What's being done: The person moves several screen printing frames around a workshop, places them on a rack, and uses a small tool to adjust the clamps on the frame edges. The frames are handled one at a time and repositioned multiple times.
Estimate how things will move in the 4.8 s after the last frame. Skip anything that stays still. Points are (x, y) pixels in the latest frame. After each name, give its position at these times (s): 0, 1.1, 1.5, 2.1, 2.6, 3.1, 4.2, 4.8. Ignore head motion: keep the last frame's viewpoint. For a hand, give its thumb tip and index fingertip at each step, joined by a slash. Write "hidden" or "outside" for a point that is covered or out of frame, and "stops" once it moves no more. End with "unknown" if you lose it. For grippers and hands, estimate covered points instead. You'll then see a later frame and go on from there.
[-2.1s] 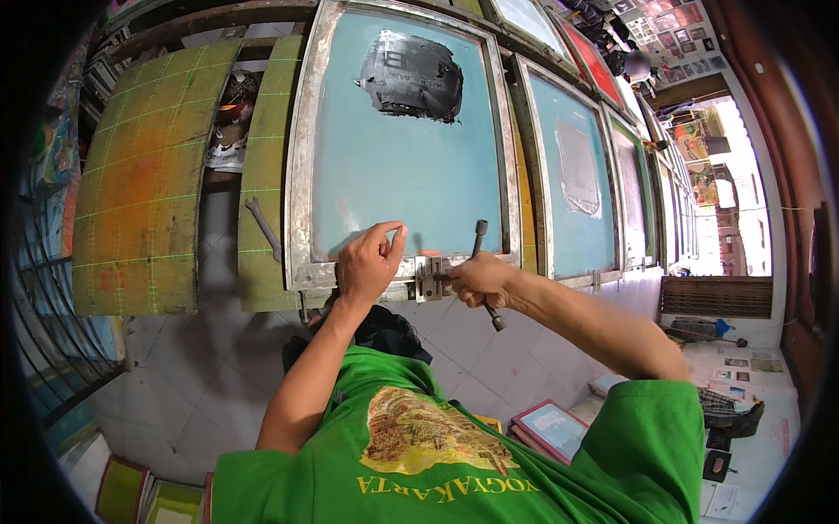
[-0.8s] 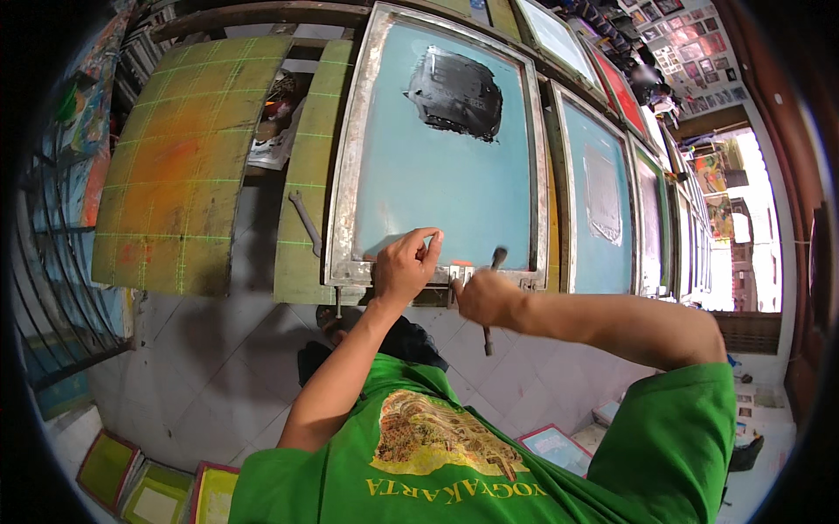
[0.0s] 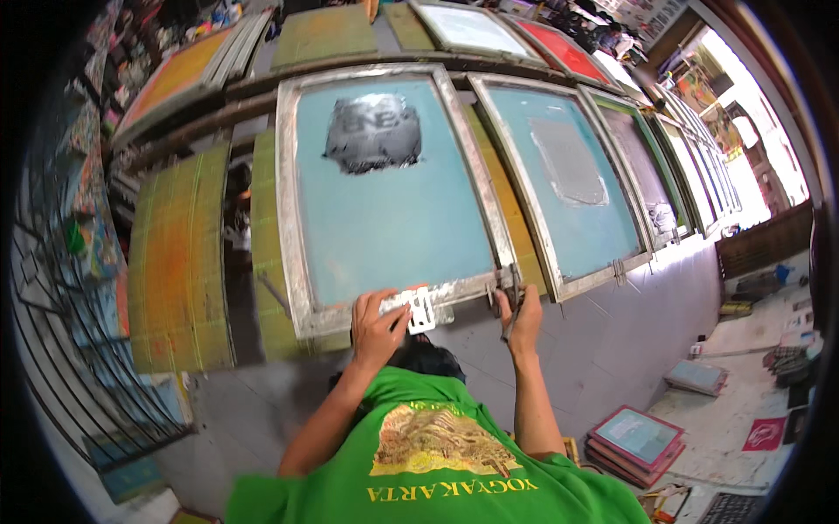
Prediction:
dark metal socket wrench: (513, 303) (508, 300) (508, 300) (508, 298) (491, 300) (489, 300) (521, 297) (508, 300)
left hand: (409, 318)/(407, 308) (399, 316)/(394, 317) (402, 309)/(397, 312) (394, 313)/(388, 317) (395, 315)/(388, 315) (398, 316)/(393, 316) (423, 312)/(413, 304) (428, 311)/(417, 301)
right hand: (503, 294)/(520, 292) (497, 292)/(504, 285) (498, 293)/(501, 286) (496, 294)/(501, 283) (488, 299)/(491, 288) (489, 305)/(491, 291) (510, 288)/(518, 286) (502, 294)/(507, 285)

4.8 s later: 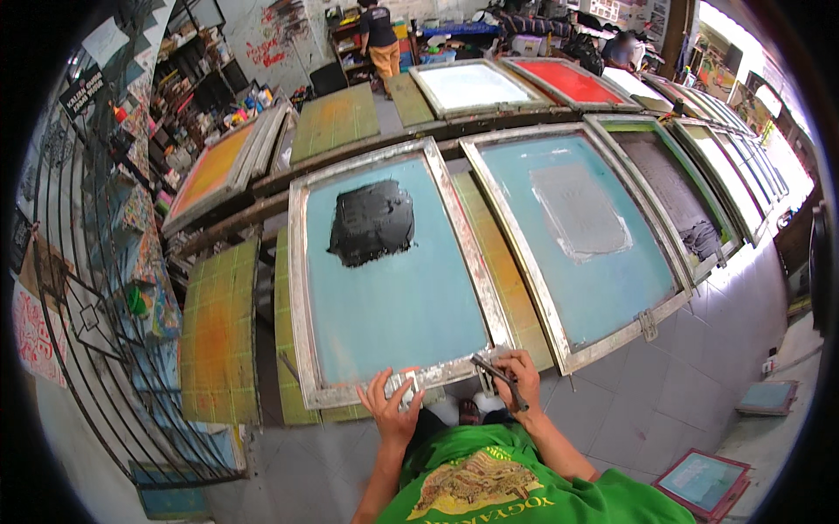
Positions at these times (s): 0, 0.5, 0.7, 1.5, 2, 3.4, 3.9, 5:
dark metal socket wrench: (502, 379) (511, 376) (510, 374) (518, 389) (519, 381) stops
left hand: (422, 392)/(411, 384) (419, 391)/(404, 387) (448, 389)/(440, 383) (496, 371)/(494, 363) (497, 372)/(494, 362) (495, 348)/(491, 343) (483, 373)/(481, 367) (484, 375)/(482, 362)
right hand: (496, 372)/(500, 363) (497, 373)/(496, 360) (494, 370)/(495, 360) (498, 384)/(511, 389) stops

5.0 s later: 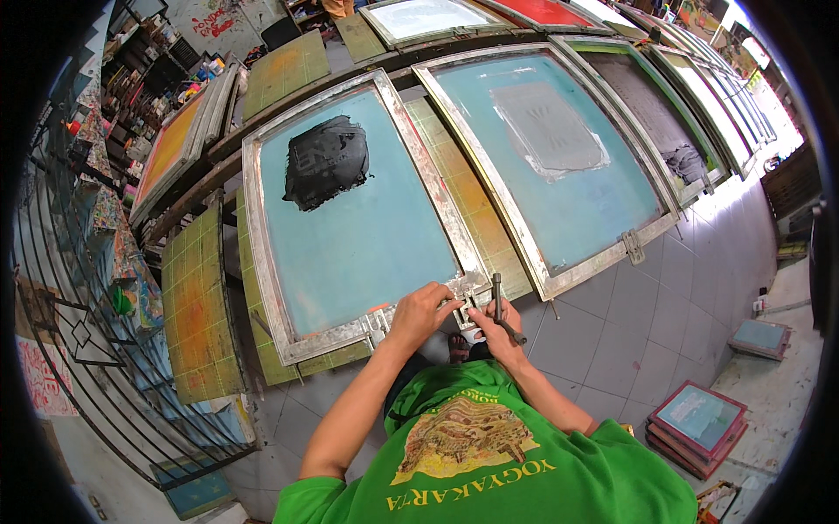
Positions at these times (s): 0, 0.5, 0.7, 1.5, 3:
dark metal socket wrench: (499, 312) (499, 313) (498, 313) (490, 332) (506, 323)
slotted metal clamp bracket: (467, 313) (468, 318) (467, 319) (449, 321) (385, 307)
left hand: (458, 306)/(454, 293) (459, 304)/(454, 290) (461, 304)/(455, 293) (421, 306)/(436, 322) (379, 295)/(381, 313)
right hand: (471, 310)/(488, 313) (472, 310)/(487, 312) (471, 309)/(486, 311) (457, 326)/(477, 330) (485, 304)/(494, 309)

